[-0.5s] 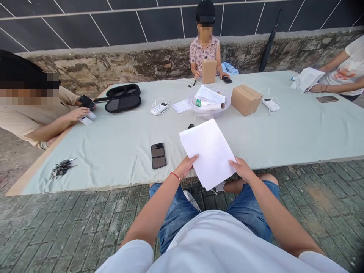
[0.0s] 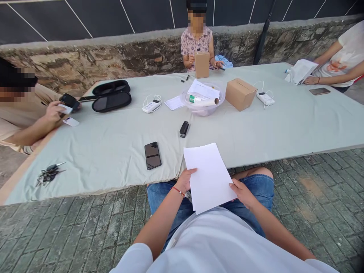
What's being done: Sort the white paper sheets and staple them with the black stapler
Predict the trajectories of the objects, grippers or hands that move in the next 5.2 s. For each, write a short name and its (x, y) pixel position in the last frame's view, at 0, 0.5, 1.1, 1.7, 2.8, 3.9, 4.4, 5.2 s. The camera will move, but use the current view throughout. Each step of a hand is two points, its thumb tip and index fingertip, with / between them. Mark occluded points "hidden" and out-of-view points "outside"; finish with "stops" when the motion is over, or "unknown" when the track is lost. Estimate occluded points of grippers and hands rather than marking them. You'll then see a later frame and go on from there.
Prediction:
stack of white paper sheets: (209, 177) (215, 178) (213, 181) (215, 182) (207, 160) (208, 163) (209, 164) (205, 134)
left hand: (199, 169)/(200, 166) (206, 173)/(207, 168) (206, 168)/(208, 169) (207, 169)/(211, 170) (195, 153)/(196, 151) (197, 156)/(198, 154) (196, 154)/(198, 153) (196, 141)/(195, 136)
right hand: (229, 183)/(229, 188) (211, 147)/(207, 146) (200, 151)/(198, 153) (202, 148)/(201, 152) (218, 146)/(214, 147) (221, 143)/(219, 143) (222, 143)/(219, 146) (224, 129)/(219, 125)

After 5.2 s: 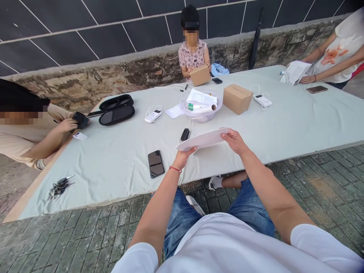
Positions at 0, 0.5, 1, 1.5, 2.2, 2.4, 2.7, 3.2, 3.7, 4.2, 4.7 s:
stack of white paper sheets: (205, 140) (206, 138) (208, 139) (217, 173) (211, 178) (212, 178) (212, 179) (213, 180) (211, 176) stops
left hand: (196, 147)/(195, 142) (198, 148)/(197, 144) (199, 154)/(201, 153) (199, 171)/(202, 173) (186, 159)/(184, 163) stops
right hand: (222, 134)/(217, 131) (220, 143)/(217, 140) (223, 147)/(219, 148) (235, 181)/(232, 183) (234, 179)/(230, 181) (234, 178)/(232, 182) (236, 179)/(234, 183) (235, 181)/(231, 184) (236, 178)/(234, 181) stops

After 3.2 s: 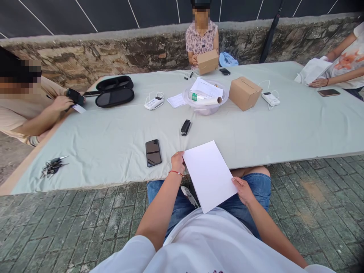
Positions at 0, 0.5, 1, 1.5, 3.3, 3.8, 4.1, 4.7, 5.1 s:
stack of white paper sheets: (209, 175) (209, 171) (207, 170) (209, 170) (197, 157) (195, 154) (195, 154) (192, 157) (191, 160)
right hand: (232, 179)/(228, 180) (233, 175)/(230, 178) (233, 175)/(229, 177) (234, 176)/(230, 178) (215, 170)/(213, 172) (212, 167)/(210, 170) (210, 167)/(209, 170) (210, 131)/(210, 136) (170, 118)/(171, 113)

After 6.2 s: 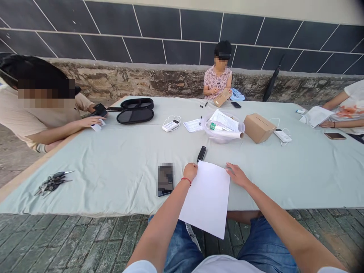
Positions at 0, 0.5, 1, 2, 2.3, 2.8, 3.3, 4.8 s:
stack of white paper sheets: (207, 197) (220, 193) (225, 188) (224, 190) stops
left hand: (198, 167)/(198, 170) (202, 170)/(201, 172) (211, 184)/(210, 182) (202, 179)/(201, 179) (203, 186)/(201, 182) (203, 183)/(202, 183) (206, 185)/(200, 179) unknown
right hand: (227, 169)/(225, 164) (237, 191)/(234, 187) (241, 187)/(237, 185) (245, 186)/(244, 182) (242, 187)/(241, 183) (241, 185)/(243, 181) (241, 186)/(242, 181) (252, 187)/(252, 184)

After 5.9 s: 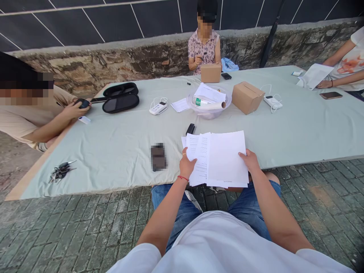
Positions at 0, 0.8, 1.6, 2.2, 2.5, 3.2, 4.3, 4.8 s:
stack of white paper sheets: (216, 159) (218, 161) (215, 161) (213, 161) (216, 159) (214, 163) (212, 163) (206, 160)
left hand: (195, 159)/(186, 148) (195, 167)/(198, 163) (198, 161)/(199, 165) (199, 162)/(196, 164) (198, 162)/(194, 166) (198, 161)/(194, 166) (196, 162)/(192, 167) (194, 162)/(193, 164)
right hand: (239, 153)/(239, 152) (240, 153)/(239, 150) (231, 154)/(232, 152) (230, 159)/(231, 157) (238, 156)/(238, 157) (228, 159)/(228, 160) (228, 157)/(230, 159) (258, 154)/(260, 156)

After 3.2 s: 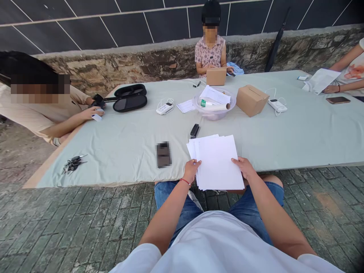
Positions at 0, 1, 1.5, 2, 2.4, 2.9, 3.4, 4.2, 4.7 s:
stack of white paper sheets: (217, 162) (215, 162) (210, 159) (209, 166) (207, 162) (215, 131) (211, 135) (204, 145) (210, 163)
left hand: (202, 160)/(198, 164) (200, 160)/(196, 165) (198, 160)/(196, 162) (190, 164)/(182, 162) (197, 166)/(194, 161) (196, 146)/(196, 137) (198, 146)/(198, 133) (193, 148)/(194, 145) (199, 159)/(201, 157)
right hand: (232, 160)/(231, 160) (231, 157)/(233, 160) (262, 155)/(263, 158) (227, 156)/(229, 161) (223, 158)/(228, 149) (225, 141)/(224, 126) (224, 138)/(221, 131) (226, 160)/(222, 159) (233, 171)/(233, 163)

